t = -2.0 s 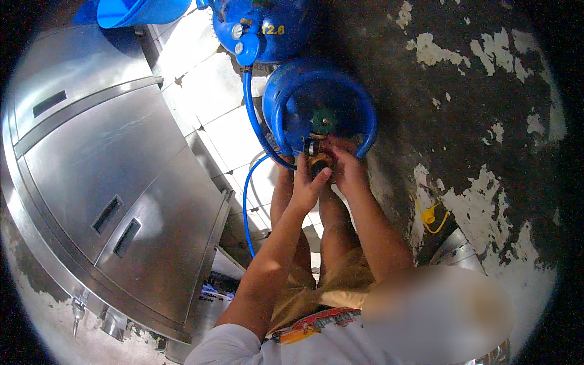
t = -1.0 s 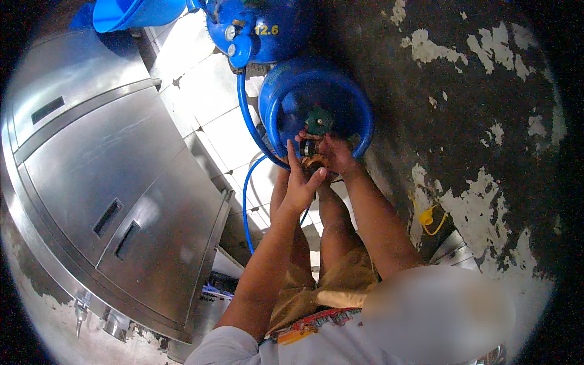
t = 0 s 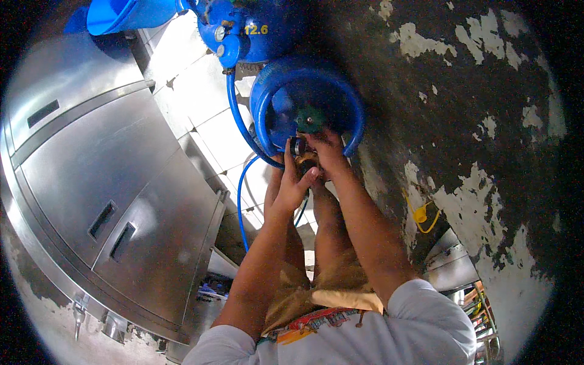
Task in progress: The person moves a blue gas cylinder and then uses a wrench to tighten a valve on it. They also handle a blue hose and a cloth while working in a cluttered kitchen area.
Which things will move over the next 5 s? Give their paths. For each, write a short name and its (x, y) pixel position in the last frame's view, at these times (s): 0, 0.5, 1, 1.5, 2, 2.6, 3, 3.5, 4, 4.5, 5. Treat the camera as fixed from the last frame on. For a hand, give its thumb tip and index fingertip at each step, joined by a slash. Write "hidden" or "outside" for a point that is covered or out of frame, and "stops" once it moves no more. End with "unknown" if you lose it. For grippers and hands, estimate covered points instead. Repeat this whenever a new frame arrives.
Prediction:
left hand: (316, 169)/(293, 145) (309, 167)/(292, 143) (317, 176)/(305, 154) (260, 273)/(257, 267) outside outside outside outside outside outside outside
right hand: (305, 133)/(304, 125) (320, 126)/(297, 122) (304, 129)/(304, 121) (345, 170)/(343, 167) (313, 171)/(311, 167) (302, 227)/(314, 232) outside unknown

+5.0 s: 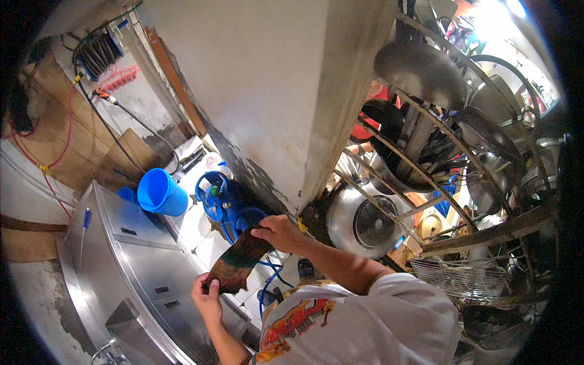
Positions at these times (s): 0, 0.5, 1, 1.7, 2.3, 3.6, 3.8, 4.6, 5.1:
dark striped cloth: (239, 260) (233, 254) (224, 249) (229, 237) (250, 303) (255, 259) (250, 266) (295, 252) (318, 252)
left hand: (215, 281)/(212, 277) (196, 281)/(193, 271) (184, 267)/(184, 251) (200, 258)/(193, 244) (127, 348)/(140, 337) (280, 264)/(277, 245) (288, 270)/(285, 250) (315, 272)/(321, 253) (289, 241)/(297, 239)
right hand: (254, 232)/(267, 233) (254, 236)/(254, 238) (246, 236)/(244, 228) (259, 227)/(255, 217) (328, 308)/(332, 302) (267, 240)/(247, 248) (263, 245)/(241, 255) (324, 233)/(292, 238) (342, 242)/(330, 235)

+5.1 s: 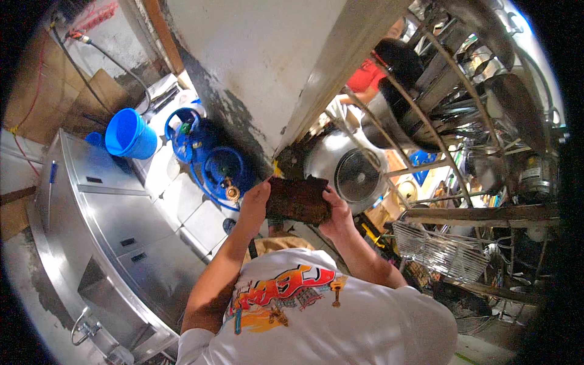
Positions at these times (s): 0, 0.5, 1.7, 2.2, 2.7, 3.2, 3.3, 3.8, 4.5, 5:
dark striped cloth: (297, 200) (299, 199) (259, 194) (244, 192) (240, 189) (235, 191) (233, 193) (233, 189) (239, 191) (226, 185)
left hand: (267, 185)/(276, 183) (269, 186)/(278, 193) (218, 200)/(226, 202) (223, 193)/(226, 193) (225, 194)/(229, 192) (225, 191)/(234, 188) (221, 193)/(227, 192) (223, 187)/(233, 185) (220, 186)/(222, 185) (237, 181)/(228, 182)
right hand: (328, 192)/(314, 182) (327, 192)/(314, 181) (250, 195)/(246, 190) (236, 190)/(234, 190) (241, 183)/(236, 186) (237, 183)/(239, 182) (235, 182)/(232, 185) (235, 183)/(235, 182) (251, 187)/(245, 189) (240, 190)/(237, 185)

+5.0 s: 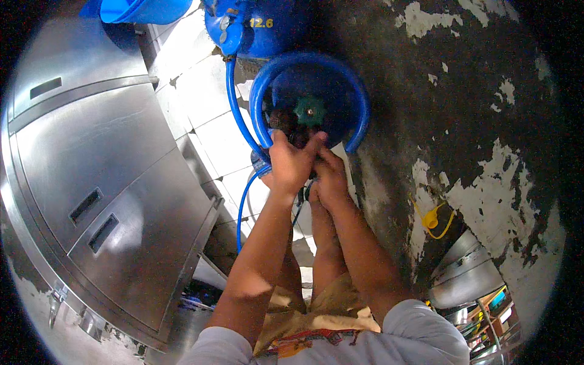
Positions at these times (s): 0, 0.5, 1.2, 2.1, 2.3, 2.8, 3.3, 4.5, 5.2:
dark striped cloth: (292, 130) (299, 135) (304, 144) (296, 142) (296, 137) (294, 129) (300, 131) (292, 115) (296, 124)
brass gas regulator with black hose: hidden hidden hidden (297, 174) (297, 171) (289, 160) (305, 165) hidden hidden
left hand: (320, 136)/(299, 126) (308, 133)/(297, 126) (304, 133)/(289, 125) (306, 135)/(295, 125) (304, 132)/(294, 119) (302, 166)/(302, 155) (286, 151)/(282, 142) (319, 125)/(296, 104) (308, 131)/(297, 126)
right hand: (316, 153)/(312, 136) (321, 129)/(313, 128) (319, 130)/(317, 123) (314, 129)/(310, 126) (310, 132)/(313, 128) (308, 129)/(316, 119) (318, 125)/(307, 124) (324, 116)/(303, 113) (319, 122)/(301, 124)

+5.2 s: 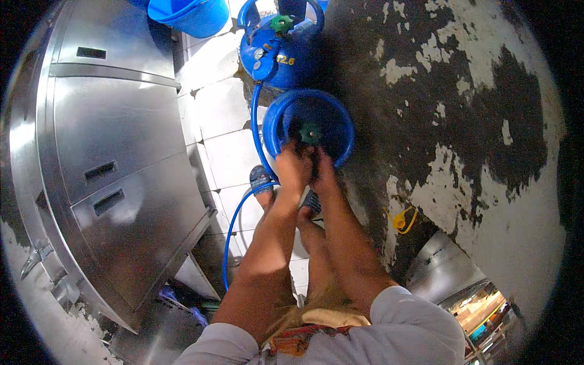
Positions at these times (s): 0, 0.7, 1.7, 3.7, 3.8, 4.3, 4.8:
dark striped cloth: (299, 144) (300, 156) (306, 159) (300, 148) (300, 145) (298, 139) (305, 139)
brass gas regulator with black hose: hidden hidden (302, 188) (308, 160) (308, 159) hidden hidden
left hand: (308, 150)/(300, 145) (306, 155)/(289, 140) (311, 153)/(302, 148) (318, 152)/(304, 148) (316, 151)/(302, 146) (308, 154)/(299, 143) (316, 151)/(302, 140)
right hand: (317, 146)/(302, 146) (318, 151)/(305, 153) (323, 158)/(317, 159) (322, 149)/(310, 150) (330, 147)/(313, 146) (314, 153)/(305, 152) (335, 148)/(320, 148)

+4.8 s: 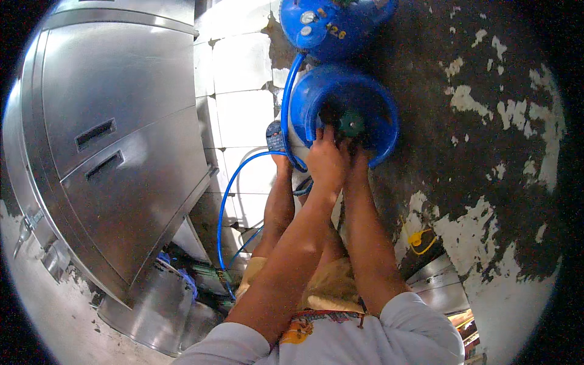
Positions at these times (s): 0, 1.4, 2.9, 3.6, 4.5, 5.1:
dark striped cloth: (332, 123) (334, 138) (340, 145) (338, 140) stops
left hand: (344, 142)/(331, 126) (345, 146)/(335, 130) (352, 153)/(332, 131) (345, 149)/(336, 133) (346, 142)/(336, 135) (342, 143)/(333, 135)
right hand: (359, 138)/(344, 133) (356, 137)/(343, 135) (358, 163)/(349, 165) (359, 143)/(348, 143) (358, 132)/(347, 133) (360, 142)/(350, 142)

